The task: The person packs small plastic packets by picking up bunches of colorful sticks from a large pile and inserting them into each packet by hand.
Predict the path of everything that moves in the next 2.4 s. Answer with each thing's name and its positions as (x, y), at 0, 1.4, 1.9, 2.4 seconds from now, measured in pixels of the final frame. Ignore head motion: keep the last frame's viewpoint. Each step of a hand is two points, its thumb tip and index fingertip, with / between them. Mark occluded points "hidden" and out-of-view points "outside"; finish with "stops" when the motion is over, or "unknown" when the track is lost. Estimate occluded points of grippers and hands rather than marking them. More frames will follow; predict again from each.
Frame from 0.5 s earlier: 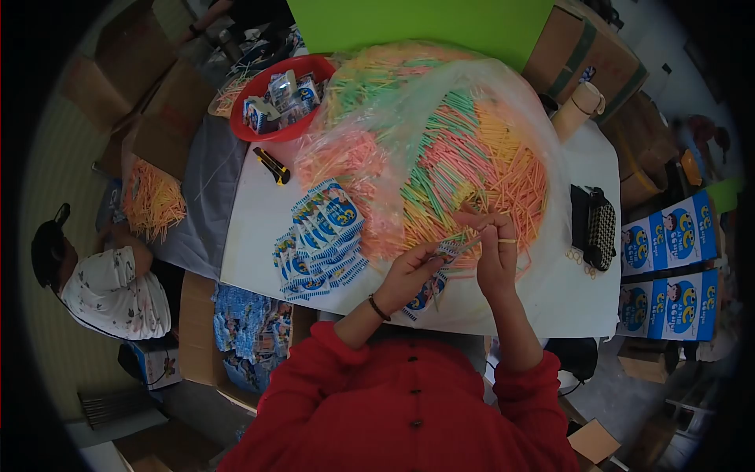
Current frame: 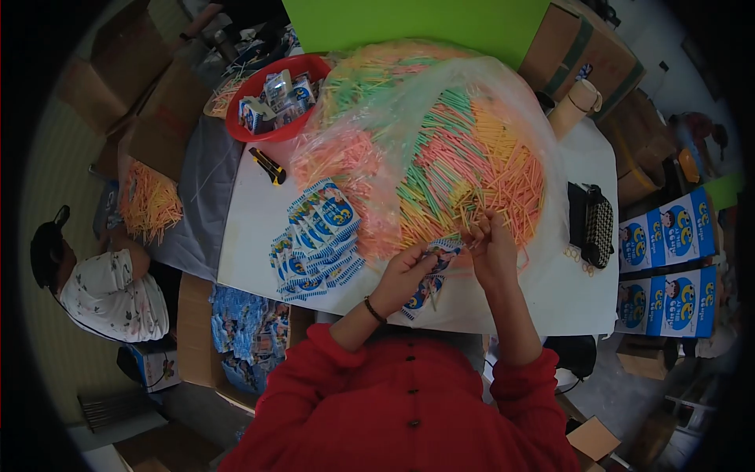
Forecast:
small blue and white plastic packet: (441, 250) (431, 259) (429, 277) (416, 285)
left hand: (435, 260)/(444, 250) (434, 271)/(441, 247) (426, 287)/(435, 251) (427, 288)/(433, 252)
right hand: (495, 214)/(484, 214) (489, 239)/(476, 233) (453, 272)/(450, 252) (424, 284)/(423, 267)

